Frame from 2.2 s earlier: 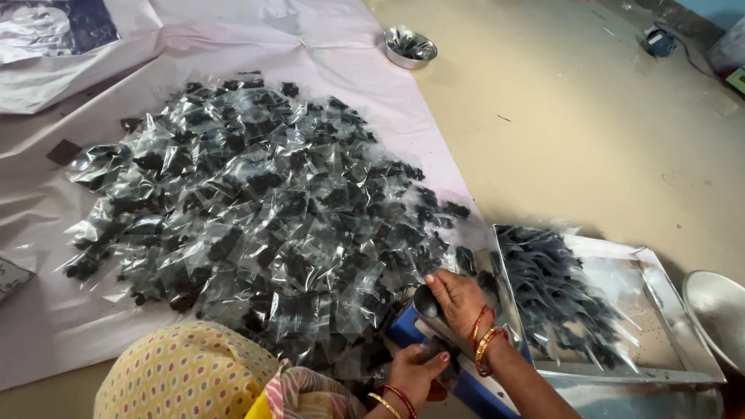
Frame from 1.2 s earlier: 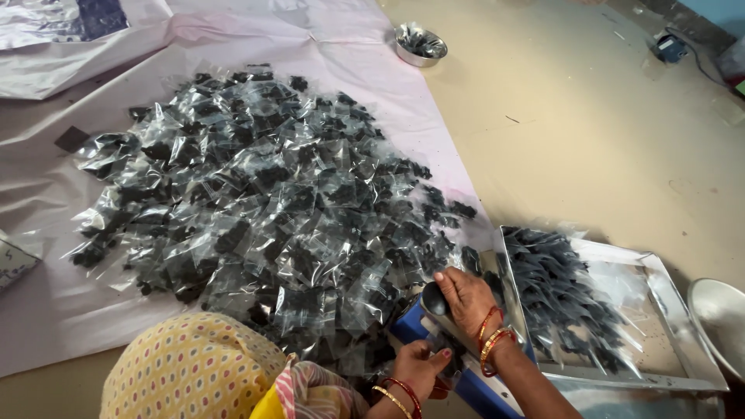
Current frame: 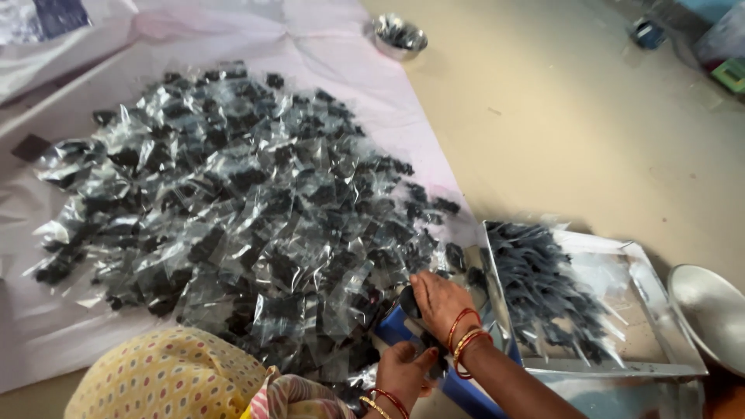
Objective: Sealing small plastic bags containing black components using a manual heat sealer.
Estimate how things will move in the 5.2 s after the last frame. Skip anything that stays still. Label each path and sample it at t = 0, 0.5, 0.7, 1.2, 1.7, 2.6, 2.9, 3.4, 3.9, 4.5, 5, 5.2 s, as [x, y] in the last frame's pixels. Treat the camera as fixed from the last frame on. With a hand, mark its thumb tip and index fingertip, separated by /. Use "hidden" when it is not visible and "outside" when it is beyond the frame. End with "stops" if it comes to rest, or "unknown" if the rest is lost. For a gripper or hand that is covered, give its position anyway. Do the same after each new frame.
blue heat sealer with lever arm: [442, 353] [471, 375] [471, 375] [471, 375] [471, 375] [471, 375] [471, 375] [471, 375] [471, 375] [471, 375] [449, 366] [443, 356]
small clear bag of black components: [431, 360] [421, 357] [424, 372] [369, 327] hidden hidden hidden hidden hidden hidden hidden hidden
small clear bag of black components: hidden hidden hidden hidden hidden [572, 350] [485, 409] [463, 410] [457, 408] [437, 371] [434, 362] [434, 358]
left hand: [434, 349]/[427, 354] [423, 357]/[420, 355] [425, 373]/[421, 367] [365, 317]/[365, 311] [376, 328]/[359, 295] [430, 382]/[427, 357] outside/[484, 400] [467, 395]/[471, 395] [469, 388]/[469, 397] [435, 377]/[438, 373] [448, 354]/[443, 350] [451, 350]/[443, 349]
right hand: [414, 278]/[422, 287] [491, 305]/[488, 291] [485, 365]/[483, 360] [475, 364]/[474, 360] [588, 373]/[577, 341] [617, 350]/[605, 343] [521, 366]/[500, 371] [482, 414]/[497, 405] [466, 407]/[473, 380] [462, 378]/[477, 358] [430, 276]/[435, 289] [414, 277]/[425, 289]

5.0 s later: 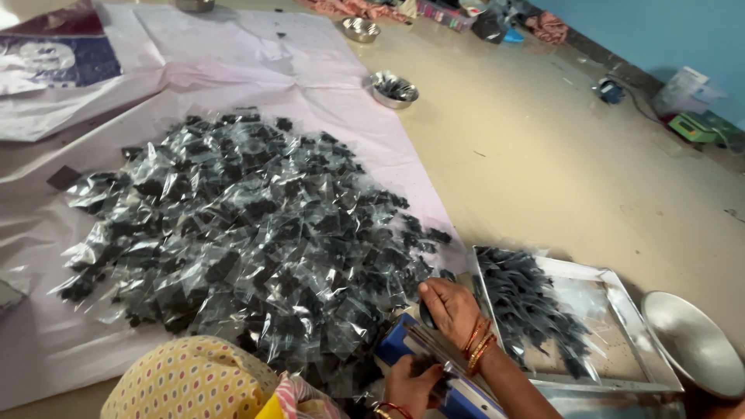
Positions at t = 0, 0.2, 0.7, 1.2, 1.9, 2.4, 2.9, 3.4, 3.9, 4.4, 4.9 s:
blue heat sealer with lever arm: [440, 361] [435, 356] [431, 346] [439, 364] [455, 362] stops
small clear bag of black components: [428, 372] [428, 368] [426, 363] [425, 367] [425, 407] hidden hidden hidden hidden hidden hidden
small clear bag of black components: hidden hidden hidden hidden hidden hidden [548, 333] [452, 374] [450, 370] [446, 378] [440, 379]
left hand: [441, 363]/[436, 362] [444, 360]/[437, 360] [441, 358]/[434, 360] [438, 362]/[430, 365] [429, 384]/[424, 388] [363, 319]/[331, 291] [420, 360]/[420, 352] [450, 373]/[451, 367] [446, 365]/[448, 363] [449, 370]/[451, 367] [438, 376]/[436, 372]
right hand: [423, 286]/[428, 298] [409, 288]/[419, 301] [403, 287]/[413, 299] [408, 297]/[415, 306] [438, 392]/[435, 391] [540, 344]/[541, 334] [565, 326]/[566, 325] [474, 366]/[484, 353] [469, 370]/[480, 352] [459, 382]/[455, 377] [458, 385]/[456, 378]

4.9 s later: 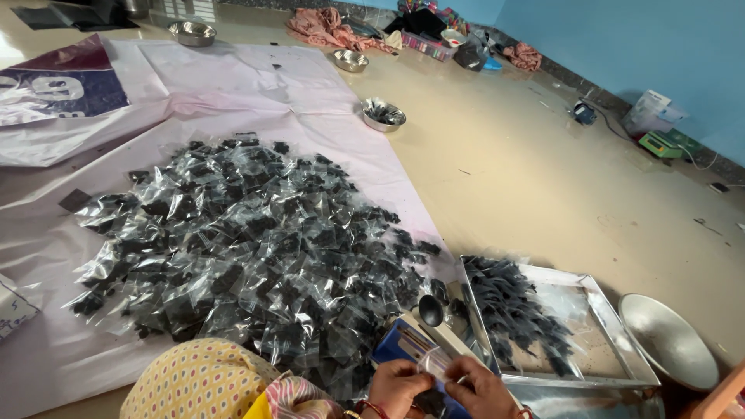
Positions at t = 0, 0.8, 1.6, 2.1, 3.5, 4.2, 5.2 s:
blue heat sealer with lever arm: [428, 347] [428, 359] [421, 353] [451, 362] [451, 362] [451, 362] [434, 358]
small clear bag of black components: [431, 382] [419, 373] [416, 367] [416, 373] hidden hidden hidden
small clear bag of black components: hidden hidden hidden hidden [483, 377] [438, 379] [422, 372]
left hand: [430, 380]/[427, 376] [425, 359]/[419, 370] [417, 353]/[415, 362] [413, 358]/[406, 357] [448, 398]/[445, 362] [436, 368]/[442, 371] [430, 369]/[429, 371]
right hand: [448, 386]/[446, 380] [402, 293]/[412, 305] [387, 297]/[396, 306] [487, 288]/[472, 287] [502, 361]/[501, 356] [449, 384]/[455, 373] [408, 299]/[412, 306]

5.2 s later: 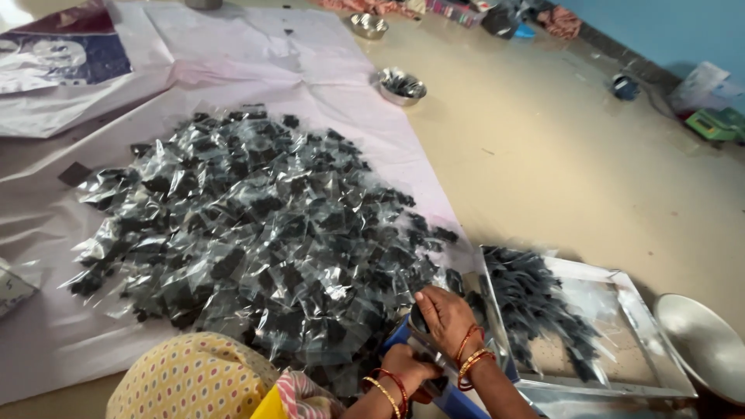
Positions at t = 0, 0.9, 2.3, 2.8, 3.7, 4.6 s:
blue heat sealer with lever arm: [445, 363] [439, 364] [474, 370] stops
small clear bag of black components: [431, 370] [426, 369] [374, 315] hidden hidden hidden
small clear bag of black components: hidden hidden hidden [590, 358] [442, 380] [447, 380]
left hand: [440, 368]/[438, 369] [437, 358]/[435, 364] [369, 300]/[365, 300] [355, 285]/[325, 260] [449, 375]/[446, 374] [441, 379]/[440, 376]
right hand: [419, 294]/[423, 301] [408, 296]/[414, 302] [586, 355]/[610, 359] [611, 365]/[634, 362] [460, 376]/[458, 375] [469, 390]/[473, 388]

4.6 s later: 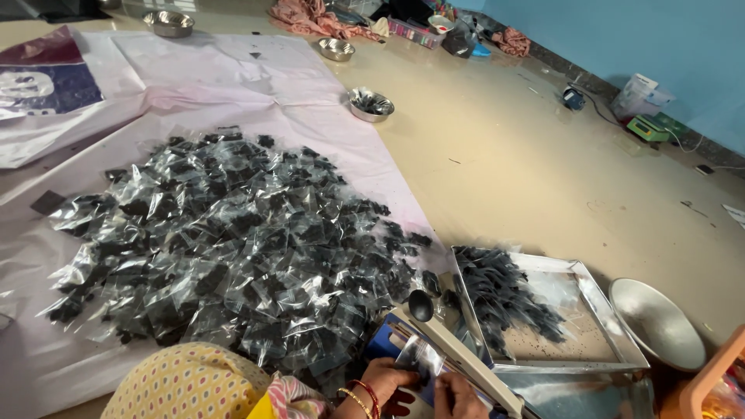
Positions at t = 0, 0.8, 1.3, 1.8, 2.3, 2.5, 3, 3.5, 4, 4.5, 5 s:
blue heat sealer with lever arm: [440, 355] [440, 355] [440, 355] [440, 355] [440, 355] [440, 355] [440, 355] [440, 355] [440, 355] [417, 352] [419, 357]
small clear bag of black components: [421, 375] [414, 371] [414, 368] [411, 369] [418, 372] [419, 373] [415, 380] [412, 370] [422, 375] [412, 359] [407, 360]
left hand: [416, 373]/[415, 371] [412, 384]/[412, 375] [416, 375]/[412, 373] [413, 381]/[412, 375] [419, 378]/[416, 378] [419, 378]/[417, 379] [418, 368]/[416, 371] [414, 358]/[413, 364] [419, 365]/[415, 363] [422, 358]/[414, 358] [417, 355]/[409, 357]
right hand: [442, 382]/[445, 379] [411, 370]/[417, 360] [416, 371]/[420, 354] [410, 374]/[404, 381] [427, 381]/[438, 360] [422, 383]/[429, 381] [427, 378]/[436, 373] [426, 378]/[425, 381] [449, 356]/[456, 353] [399, 290]/[399, 296] [386, 295]/[392, 300]

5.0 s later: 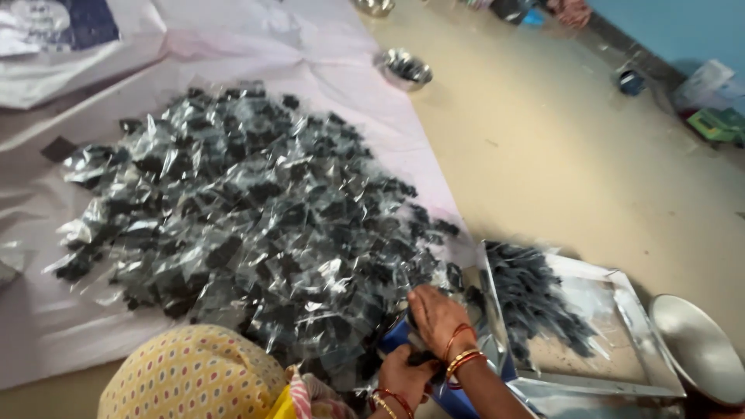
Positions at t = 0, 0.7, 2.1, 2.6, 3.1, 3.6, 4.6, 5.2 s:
blue heat sealer with lever arm: [440, 363] [460, 368] stops
small clear bag of black components: [426, 363] [433, 371] [398, 337] [361, 278] [368, 284] hidden hidden hidden
small clear bag of black components: hidden hidden hidden hidden hidden [600, 357] [465, 388] [449, 380]
left hand: [438, 360]/[427, 360] [438, 362]/[431, 360] [401, 350]/[393, 336] [359, 293]/[350, 288] [371, 297]/[361, 290] [323, 284]/[267, 259] [458, 398]/[457, 387] [454, 395]/[452, 389]
right hand: [412, 294]/[417, 299] [471, 386]/[501, 370] [468, 410]/[472, 392] [574, 380]/[580, 372] [586, 376]/[585, 374] [612, 367]/[615, 362] [495, 372]/[488, 368] [455, 399]/[460, 370]

